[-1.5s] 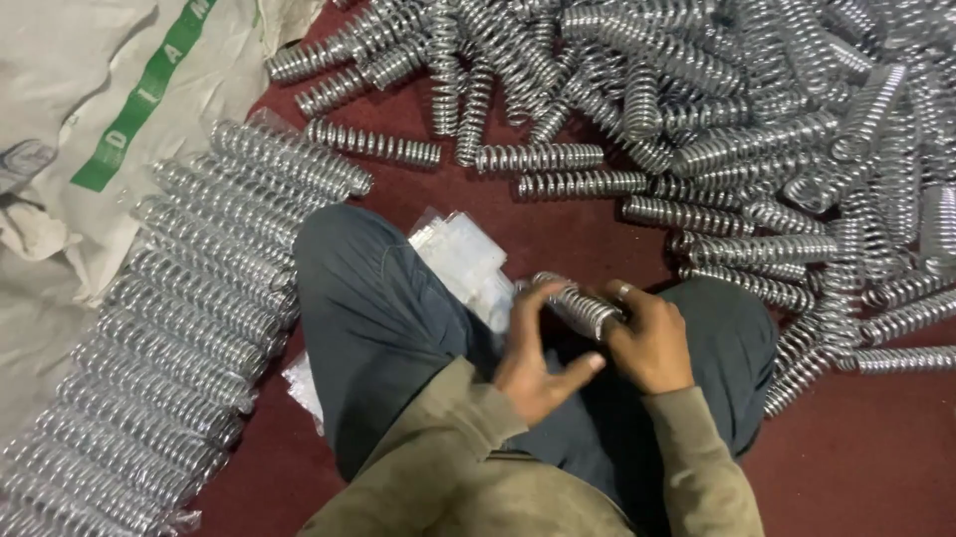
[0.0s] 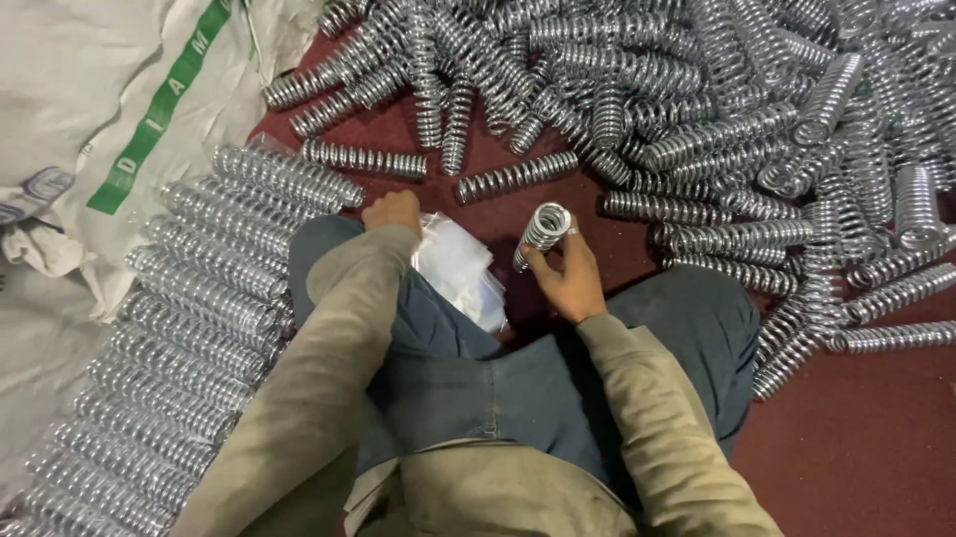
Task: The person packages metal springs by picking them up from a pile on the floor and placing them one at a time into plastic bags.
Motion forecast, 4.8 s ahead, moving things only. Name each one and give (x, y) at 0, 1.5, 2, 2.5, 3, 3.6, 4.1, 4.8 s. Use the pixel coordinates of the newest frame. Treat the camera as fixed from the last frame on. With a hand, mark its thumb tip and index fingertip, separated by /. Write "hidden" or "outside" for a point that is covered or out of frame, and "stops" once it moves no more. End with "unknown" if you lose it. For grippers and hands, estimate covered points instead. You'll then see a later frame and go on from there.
chrome coil spring: (542, 236) (543, 258) (543, 258) (539, 251) (508, 271) (522, 297) (127, 290) hidden
clear plastic bag: (436, 242) (553, 435) (544, 290) (557, 220) (526, 273) (534, 303) (136, 290) hidden
left hand: (405, 220)/(410, 221) (522, 352)/(556, 383) (529, 244)/(530, 251) (540, 275)/(517, 234) (526, 294)/(524, 246) (562, 333)/(521, 265) (217, 305)/(115, 312) (403, 232)/(390, 225)
right hand: (526, 249)/(560, 211) (579, 317)/(572, 338) (550, 236)/(543, 246) (554, 283)/(548, 252) (551, 263)/(526, 252) (551, 294)/(549, 282) (480, 258)/(462, 238) (486, 199)/(495, 152)

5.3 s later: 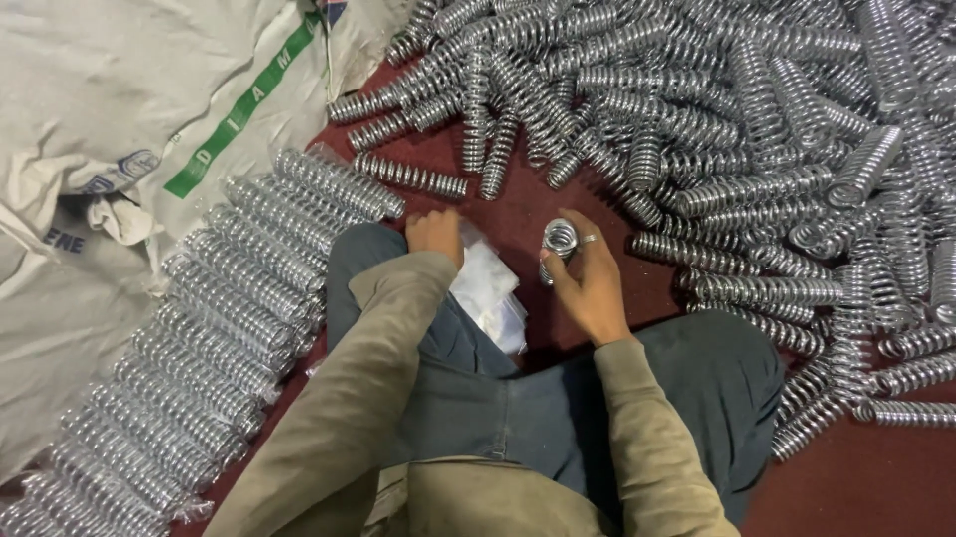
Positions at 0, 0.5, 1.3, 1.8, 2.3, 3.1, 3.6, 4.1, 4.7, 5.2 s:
chrome coil spring: (557, 248) (564, 283) (564, 283) (564, 283) (570, 280) (607, 345) (596, 361) (588, 347) (562, 312) (564, 324)
clear plastic bag: (472, 257) (554, 366) (539, 400) (566, 305) (565, 274) (591, 360) (592, 366) (581, 347) (566, 341) (584, 348)
left hand: (450, 236)/(451, 229) (552, 344)/(551, 334) (511, 325)/(525, 373) (538, 290)/(536, 288) (571, 315)/(551, 280) (611, 360)/(627, 358) (613, 399)/(618, 346) (445, 399)/(404, 354) (414, 390)/(391, 355) (426, 424)/(429, 373)
right hand: (545, 252)/(563, 210) (582, 287)/(612, 237) (566, 358)/(561, 367) (564, 287)/(577, 283) (573, 326)/(573, 299) (619, 354)/(616, 291) (612, 365)/(600, 322) (600, 340)/(597, 319) (582, 333)/(584, 329) (603, 338)/(615, 332)

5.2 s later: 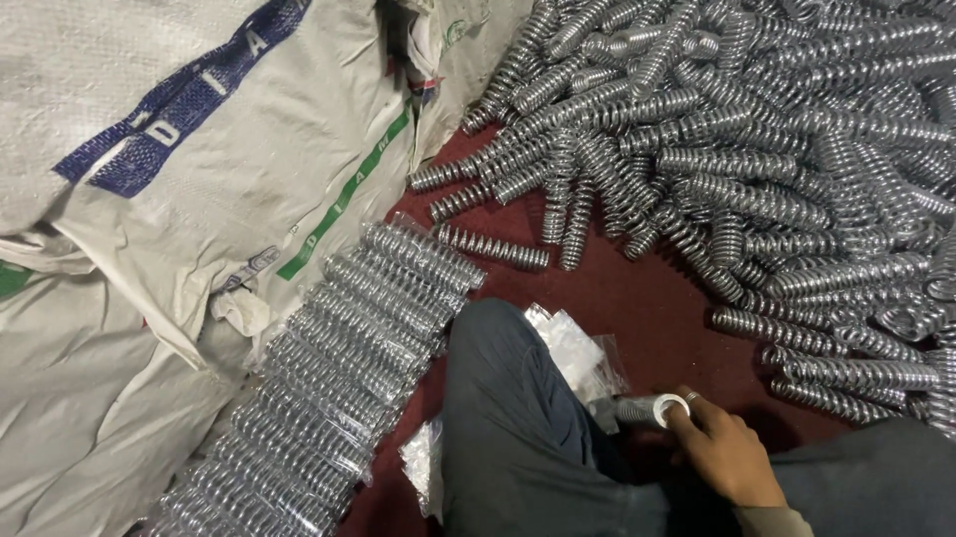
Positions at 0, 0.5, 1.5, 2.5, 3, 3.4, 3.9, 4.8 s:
chrome coil spring: (653, 410) (505, 411) (269, 377) hidden hidden hidden hidden hidden
chrome coil spring: (859, 373) (859, 373) (859, 373) (859, 373) (805, 342) (701, 299) (683, 303) (683, 303)
clear plastic bag: (642, 410) (519, 400) (265, 382) hidden hidden hidden hidden hidden
clear plastic bag: hidden hidden hidden hidden (523, 331) (530, 318) (633, 311) (585, 416)
left hand: (495, 505)/(490, 442) (472, 473)/(485, 427) (353, 426)/(304, 378) (407, 382)/(364, 352) (513, 330)/(505, 302) (532, 285)/(521, 279) (634, 301)/(632, 297) (578, 331)/(581, 354)
right hand: (668, 405)/(675, 394) (550, 483)/(546, 450) (498, 507)/(476, 492) (862, 345)/(879, 283) (754, 364)/(746, 329) (683, 313)/(718, 271) (628, 351)/(675, 282) (625, 352)/(625, 349)

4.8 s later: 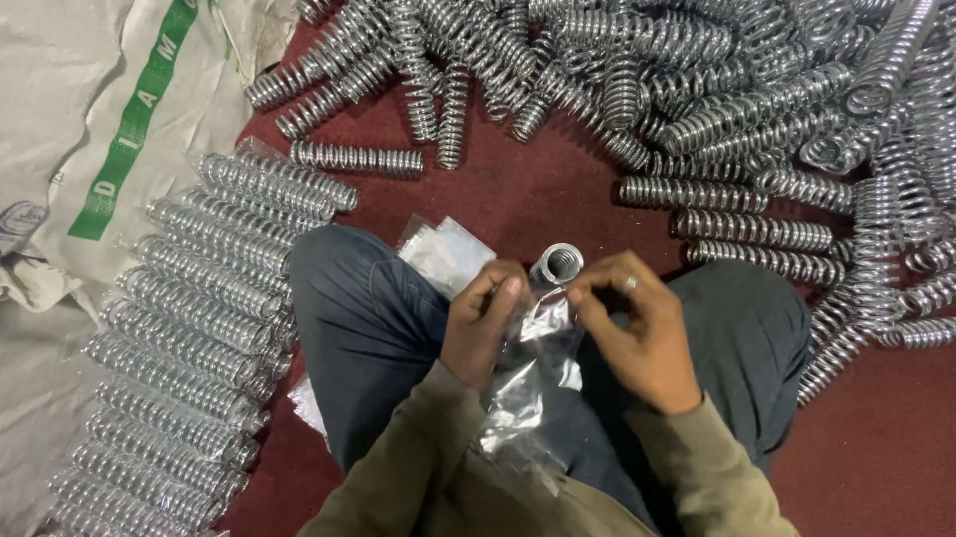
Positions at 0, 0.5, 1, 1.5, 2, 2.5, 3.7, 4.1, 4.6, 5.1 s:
chrome coil spring: (554, 268) (555, 268) (546, 198) (551, 269) (521, 273) (106, 377) hidden hidden hidden hidden
chrome coil spring: (753, 230) (753, 230) (753, 230) (753, 230) (753, 230) (702, 190) (565, 186) (560, 218) (560, 218) (570, 229)
clear plastic bag: (530, 373) (552, 282) (552, 176) (570, 285) (537, 280) (122, 376) hidden hidden hidden hidden
clear plastic bag: hidden hidden hidden hidden hidden hidden (486, 144) (579, 367) (551, 298) (586, 239)
left hand: (513, 276)/(523, 300) (525, 277)/(517, 252) (564, 257)/(538, 245) (607, 271)/(604, 274) (502, 315)/(493, 290) (175, 372)/(70, 392) (459, 127)/(482, 116) (547, 284)/(554, 270) (538, 204)/(542, 210) (549, 259)/(552, 223)
right hand: (567, 292)/(567, 288) (561, 260)/(569, 248) (544, 305)/(568, 235) (581, 313)/(571, 304) (582, 326)/(549, 286) (670, 224)/(678, 179) (540, 203)/(583, 125) (585, 280)/(601, 274) (578, 200)/(580, 209) (583, 251)/(585, 228)

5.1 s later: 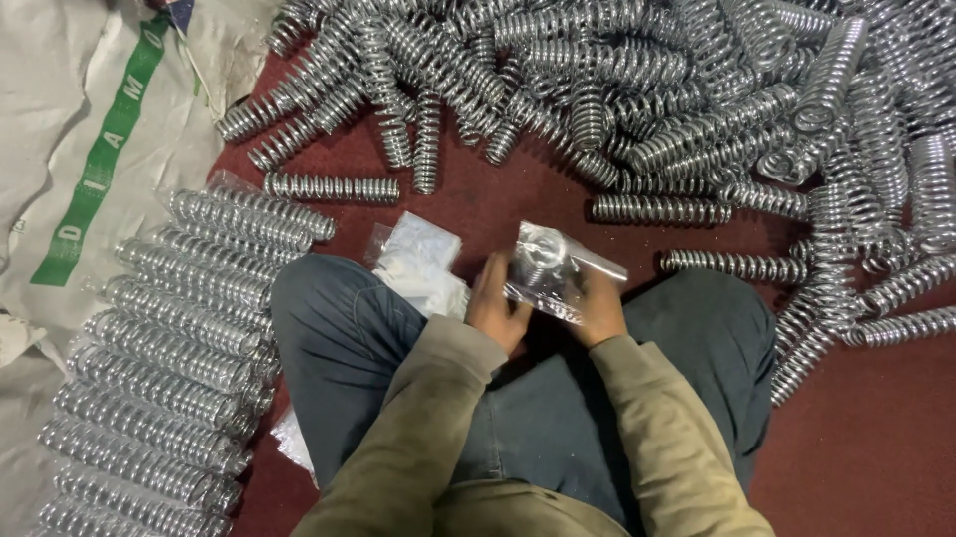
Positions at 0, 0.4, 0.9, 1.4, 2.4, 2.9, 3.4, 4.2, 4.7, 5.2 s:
chrome coil spring: (539, 261) (522, 246) (519, 298) (327, 296) (117, 319) stops
chrome coil spring: (733, 265) (733, 265) (733, 265) (733, 265) (596, 214) (509, 265) (509, 265) (542, 249) (512, 233) (523, 306)
clear plastic bag: (556, 272) (522, 237) (516, 296) (321, 290) (117, 319) stops
clear plastic bag: hidden hidden hidden hidden (413, 217) (443, 190) (531, 453) (562, 255) (515, 204) (537, 301)
left hand: (521, 292)/(522, 256) (539, 299)/(502, 264) (592, 316)/(595, 295) (364, 295)/(275, 259) (370, 206)/(372, 212) (398, 166)/(411, 154) (536, 347)/(542, 336) (507, 269)/(498, 249) (531, 285)/(502, 256) (572, 313)/(561, 288)
right hand: (555, 277)/(555, 254) (526, 331)/(538, 259) (581, 309)/(586, 277) (490, 342)/(475, 274) (546, 240)/(566, 189) (490, 237)/(527, 171) (563, 331)/(571, 339) (544, 252)/(547, 248) (517, 323)/(531, 250) (541, 329)/(547, 312)

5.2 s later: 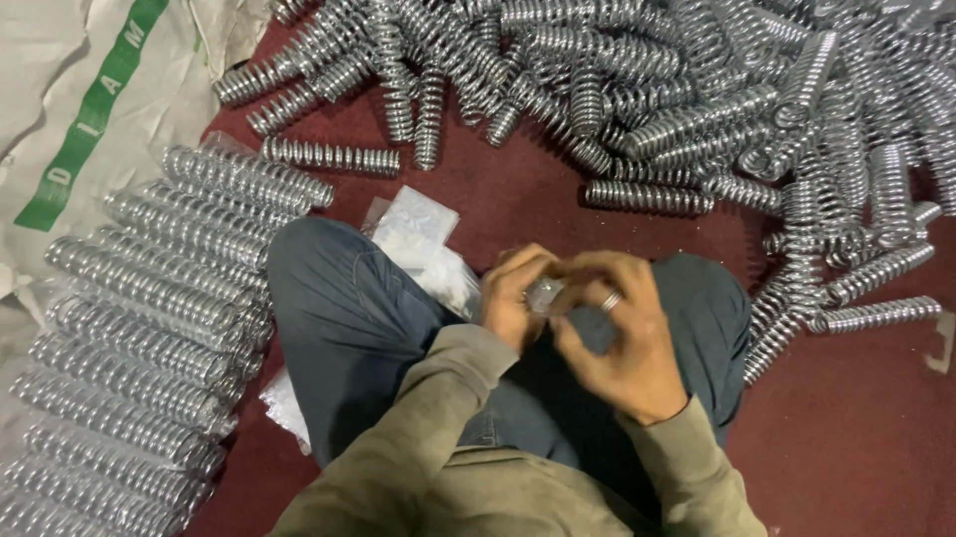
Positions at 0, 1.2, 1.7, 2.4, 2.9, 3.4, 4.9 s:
chrome coil spring: (544, 294) (129, 326) hidden hidden hidden hidden hidden
chrome coil spring: (769, 348) (794, 325) (818, 362) (529, 237) (532, 257) stops
clear plastic bag: (547, 294) (132, 325) hidden hidden hidden hidden hidden
clear plastic bag: hidden hidden hidden (386, 149) (519, 395) (538, 391) (531, 264)
left hand: (579, 308)/(567, 284) (161, 323)/(60, 329) (231, 245)/(206, 218) (365, 158)/(367, 132) (498, 307)/(532, 303) (536, 342)/(554, 344) (536, 327)/(515, 261)
right hand: (553, 320)/(558, 304) (770, 334)/(792, 347) (838, 352)/(810, 342) (492, 250)/(528, 205) (554, 301)/(551, 300) (583, 311)/(576, 325) (546, 291)/(539, 280)

